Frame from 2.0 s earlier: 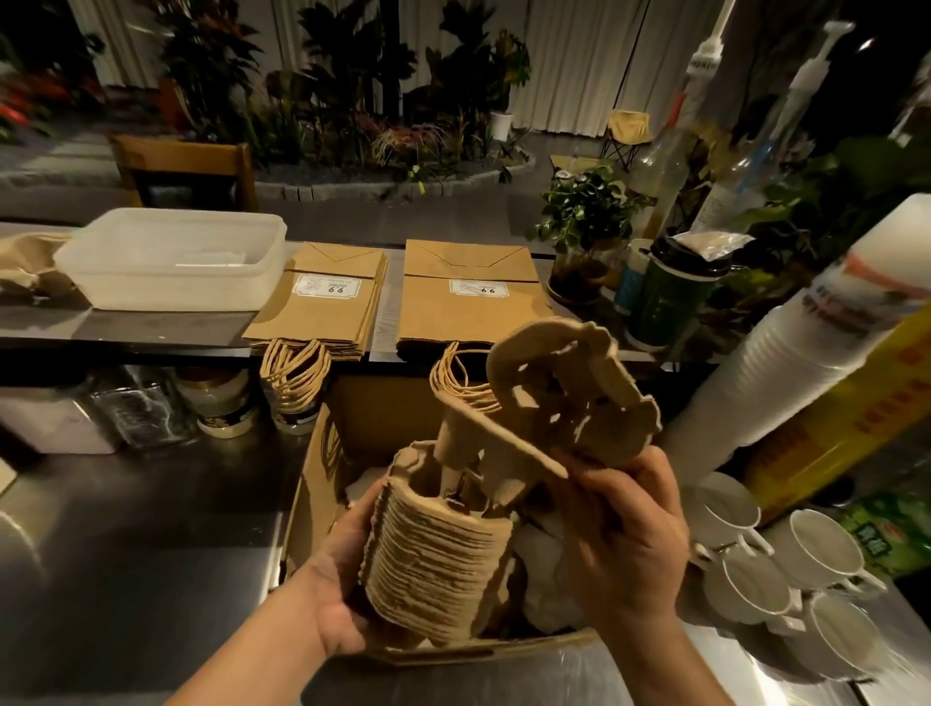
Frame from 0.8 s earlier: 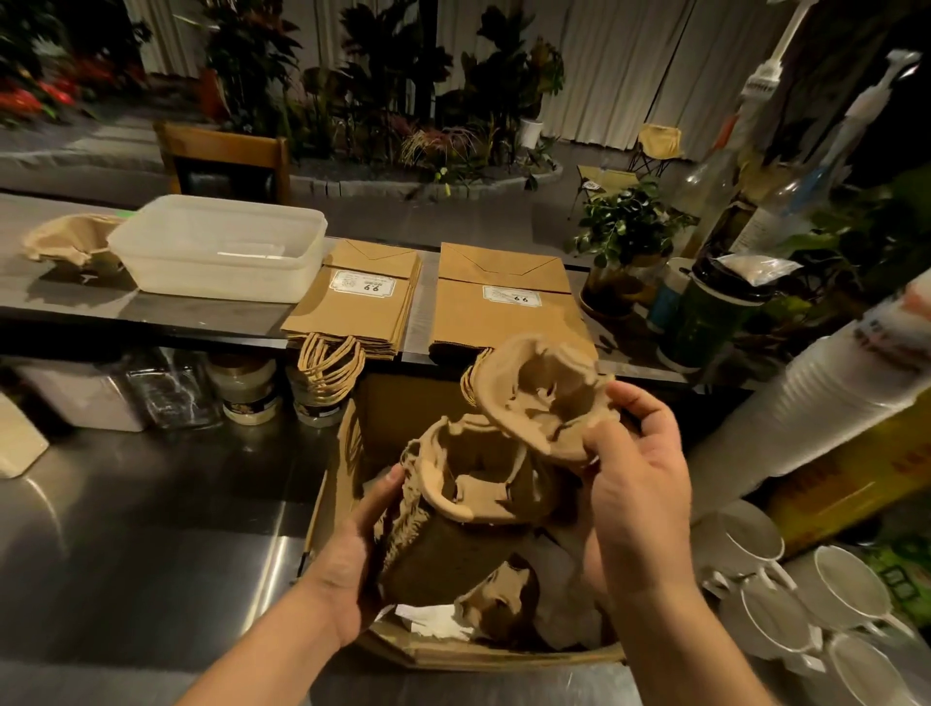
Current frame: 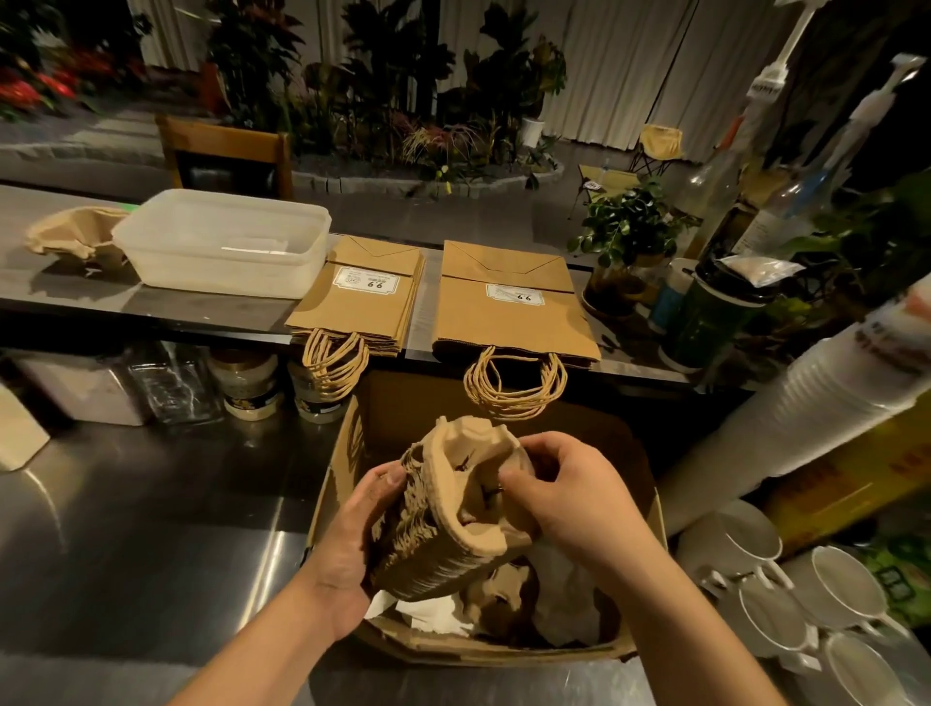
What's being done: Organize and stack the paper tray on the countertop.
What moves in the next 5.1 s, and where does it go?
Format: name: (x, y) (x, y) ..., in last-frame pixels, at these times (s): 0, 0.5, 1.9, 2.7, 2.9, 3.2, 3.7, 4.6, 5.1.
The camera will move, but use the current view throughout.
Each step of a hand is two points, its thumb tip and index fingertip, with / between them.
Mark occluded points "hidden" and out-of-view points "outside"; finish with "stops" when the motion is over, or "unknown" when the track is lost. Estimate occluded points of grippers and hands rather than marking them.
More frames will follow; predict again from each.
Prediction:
stack of brown pulp cup trays: (448, 517) (442, 562) (405, 474) (411, 474) (413, 474) (417, 473) (415, 475) (442, 535) (447, 532)
single brown pulp cup tray: (487, 473) (490, 499) hidden hidden hidden hidden hidden hidden hidden
single brown pulp cup tray: (499, 597) hidden (503, 582) (542, 491) (532, 498) (528, 485) (533, 475) (509, 466) (498, 456)
left hand: (409, 467)/(420, 468) (416, 489)/(438, 505) (336, 478)/(390, 444) unknown
right hand: (501, 462)/(506, 433) (488, 435)/(467, 414) (504, 574)/(506, 555) (550, 486)/(548, 471) (547, 528)/(542, 505) (534, 503)/(535, 486) (543, 502)/(534, 482) (501, 539)/(499, 524) (479, 480)/(481, 516)

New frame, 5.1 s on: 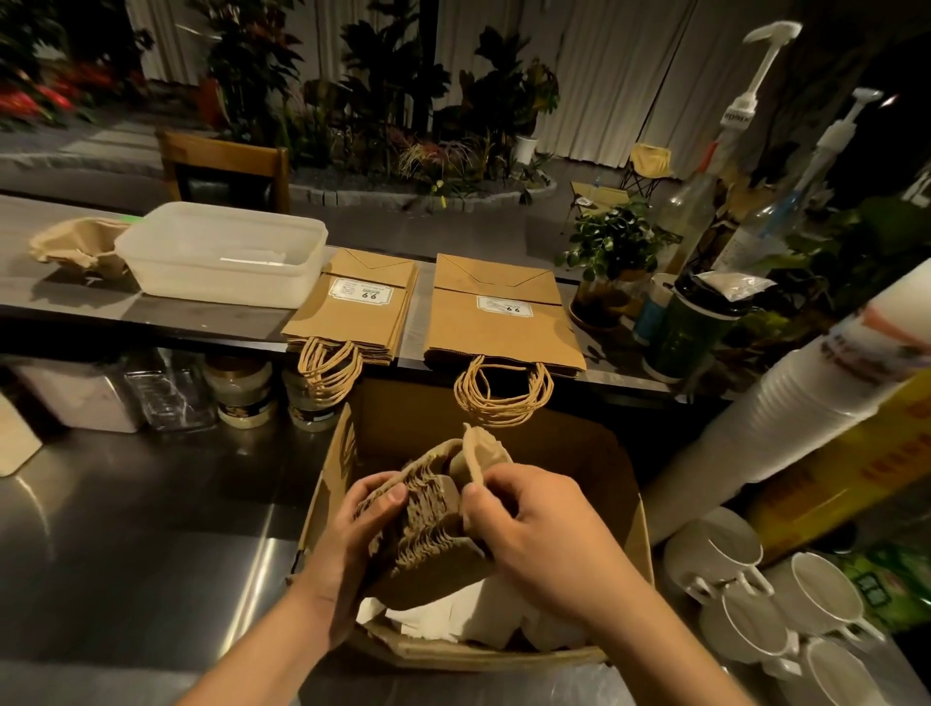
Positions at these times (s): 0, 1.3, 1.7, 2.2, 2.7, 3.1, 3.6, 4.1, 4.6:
stack of brown pulp cup trays: (433, 531) (372, 404) (198, 323) (44, 161) (103, 197) (99, 214) (68, 212) (56, 205) (56, 205)
left hand: (413, 497)/(408, 475) (340, 375)/(349, 371) (100, 327)/(108, 292) outside (65, 221)/(24, 171) outside/(11, 126) outside outside (57, 221)/(112, 234)
right hand: (464, 480)/(466, 515) (364, 396)/(376, 405) (83, 269)/(133, 266) outside (21, 171)/(47, 160) outside/(43, 141) outside/(2, 134) (117, 126)/(146, 120) (297, 263)/(302, 267)

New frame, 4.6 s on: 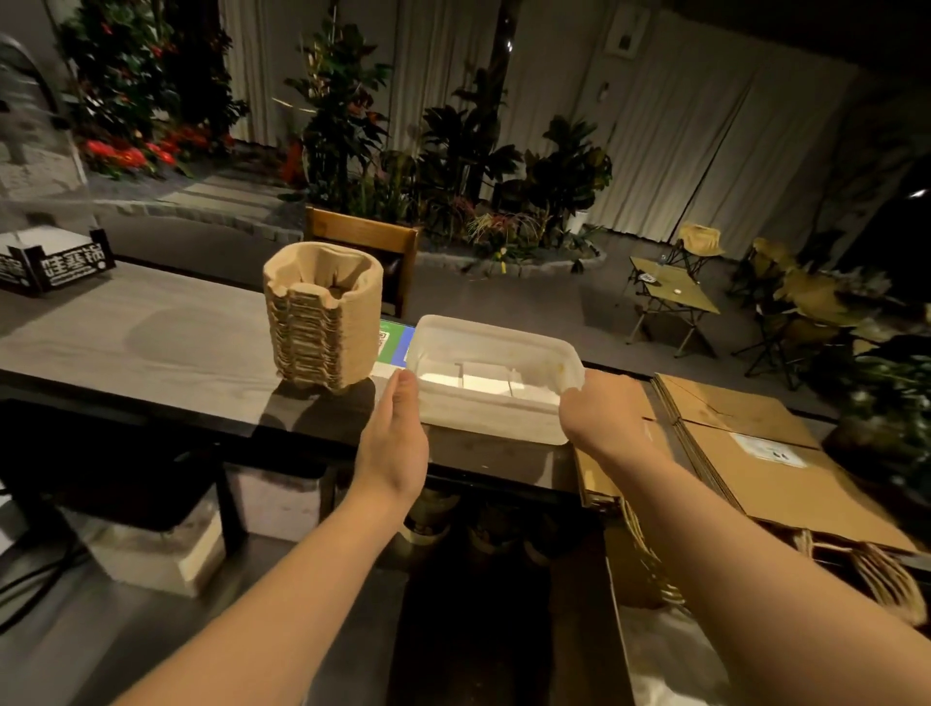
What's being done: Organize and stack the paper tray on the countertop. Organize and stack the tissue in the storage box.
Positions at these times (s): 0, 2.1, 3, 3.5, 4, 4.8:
translucent plastic storage box: (492, 378) (456, 364) stops
stack of narrow brown paper bags: (626, 444) (648, 442) (632, 444) stops
large bunch of white tissues: (676, 655) (676, 655) outside outside outside outside
left hand: (401, 362)/(404, 359) (641, 440)/(644, 459) unknown
right hand: (576, 398)/(575, 400) (711, 503)/(711, 486) outside outside/(706, 704) (770, 694)/(764, 677) outside

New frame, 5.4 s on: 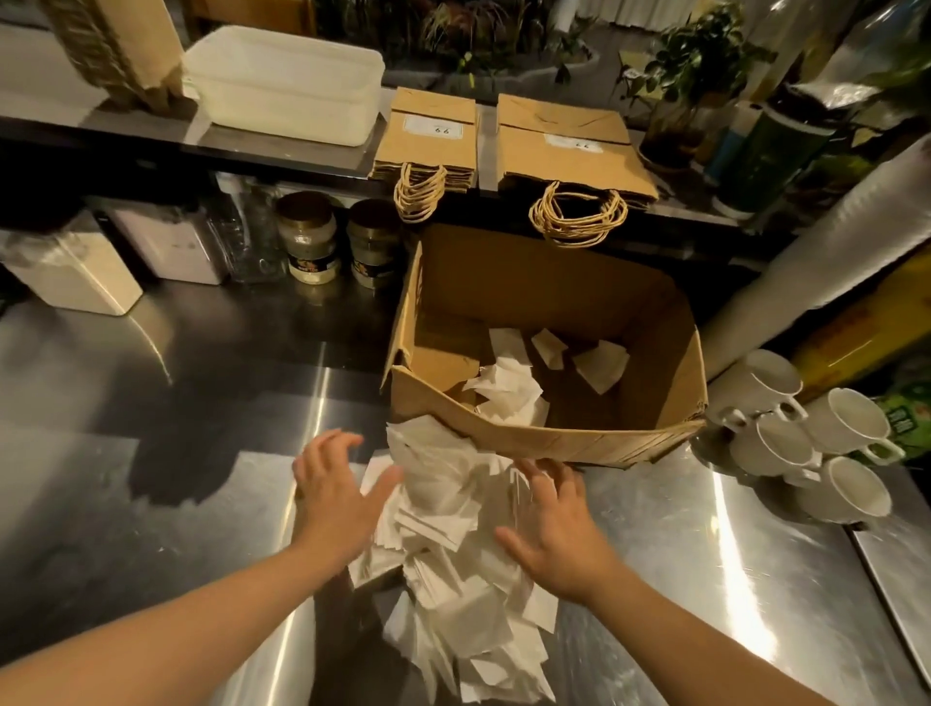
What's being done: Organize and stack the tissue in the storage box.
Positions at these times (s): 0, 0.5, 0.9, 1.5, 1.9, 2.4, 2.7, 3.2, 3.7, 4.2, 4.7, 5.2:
large bunch of white tissues: (451, 553) (459, 547) (484, 532) (484, 532) (484, 532) (484, 532) (484, 532) (484, 532) (469, 557) stops
small bunch of white tissues: (509, 387) (509, 387) (509, 387) (515, 404) (523, 400) (531, 361) (543, 382) (510, 494) hidden hidden hidden hidden
left hand: (399, 467)/(365, 436) (449, 565)/(464, 477) (519, 443)/(516, 451) (495, 399)/(523, 356) (518, 375)/(519, 376) (540, 363)/(540, 334) (566, 398)/(566, 333) (491, 494)/(451, 433) (479, 550)/(451, 469) (481, 474)/(475, 441) (517, 533)/(540, 501) (513, 508)/(522, 505)
right hand: (490, 532)/(514, 456) (520, 567)/(500, 478) (561, 463)/(561, 469) (545, 351)/(579, 339) (549, 349)/(548, 351) (555, 325)/(554, 325) (578, 335)/(566, 342) (548, 494)/(544, 481) (522, 532)/(554, 503) (568, 500)/(581, 464) (549, 501)/(559, 463) (553, 504)/(546, 494)

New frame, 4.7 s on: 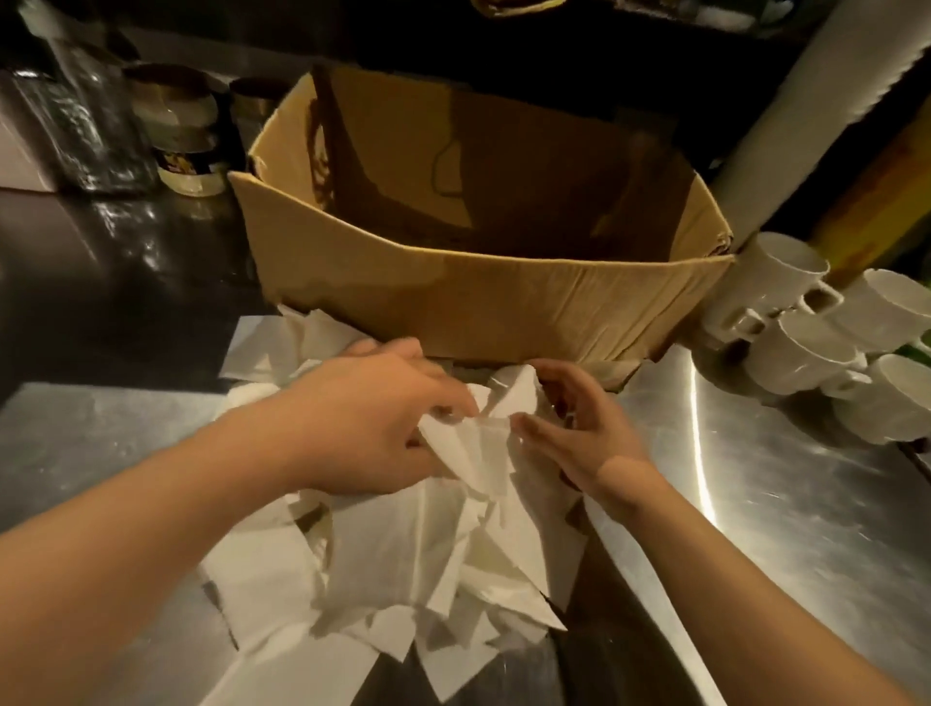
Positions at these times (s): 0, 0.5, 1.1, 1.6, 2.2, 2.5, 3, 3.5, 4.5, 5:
folded white tissue: (473, 448) (468, 411) (401, 440) (390, 470) (400, 466) (394, 486) (394, 488) (322, 410) (318, 418) (306, 401)
folded white tissue: (521, 400) (539, 415) (548, 483) (432, 484) (435, 468) (410, 483) (402, 492) (325, 409) (322, 417) (310, 400)
folded white tissue: hidden hidden hidden hidden hidden hidden hidden (357, 568) (428, 545) (431, 470)
left hand: (459, 454)/(493, 405) (445, 404)/(459, 393) (381, 385)/(407, 377) (378, 391)/(432, 435) (423, 428)/(437, 413) (420, 484)/(463, 431) (422, 481)/(450, 430) (279, 343)/(374, 357) (291, 354)/(363, 348) (278, 349)/(357, 340)
right hand: (511, 417)/(523, 361) (518, 425)/(504, 397) (529, 402)/(516, 419) (430, 409)/(423, 416) (448, 402)/(443, 391) (441, 413)/(433, 436) (442, 408)/(415, 402) (383, 540)/(379, 525) (450, 490)/(421, 501) (473, 412)/(461, 415)

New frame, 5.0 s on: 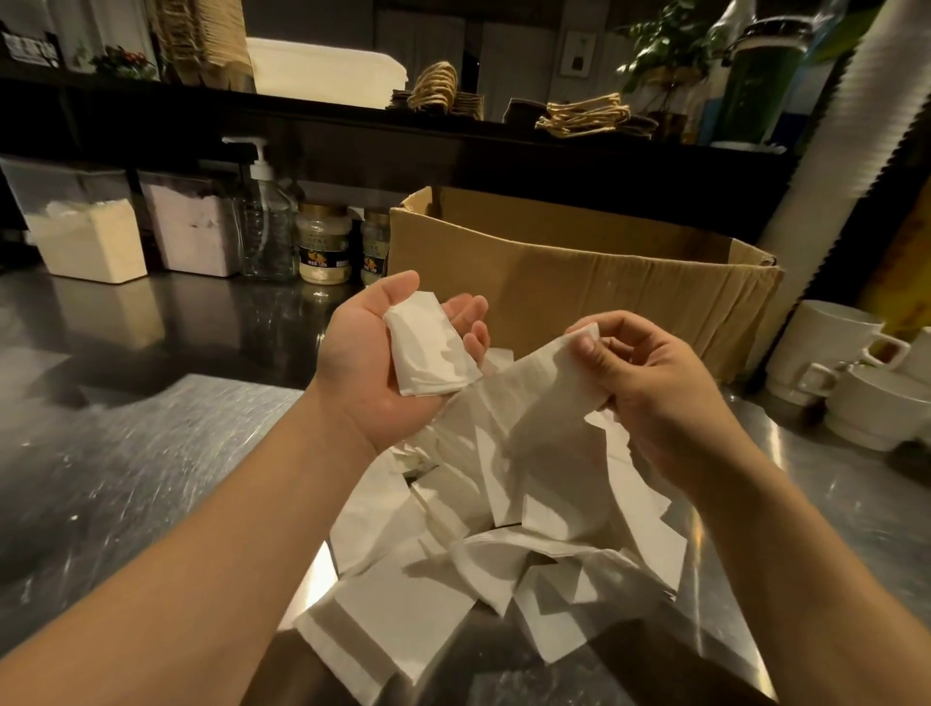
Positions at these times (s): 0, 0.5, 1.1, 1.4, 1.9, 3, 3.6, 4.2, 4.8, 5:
folded white tissue: (429, 345) (478, 399) (503, 432) (492, 409) (469, 377) (459, 374) (460, 375) (463, 367) (476, 414) (480, 422)
folded white tissue: (535, 393) (527, 418) (514, 433) (495, 406) (469, 377) (459, 375) (460, 375) (463, 367) hidden hidden
folded white tissue: (407, 609) (407, 609) (407, 609) (407, 609) (407, 609) (399, 606) (401, 590) (425, 526) (506, 405) (506, 414)
left hand: (424, 283)/(472, 305) (525, 339)/(568, 373) (545, 390)/(578, 388) (518, 342)/(570, 360) (486, 316)/(527, 339) (470, 311)/(505, 340) (470, 311)/(504, 341) (473, 304)/(515, 340) (520, 320)/(572, 375) (541, 369)/(563, 395)
right hand: (574, 336)/(563, 341) (569, 338)/(552, 345) (549, 343)/(529, 322) (482, 473)/(508, 298) (486, 422)/(514, 358) (356, 650)/(381, 573) (374, 630)/(371, 573) (436, 500)/(434, 510) (542, 357)/(541, 368) (542, 350)/(551, 338)

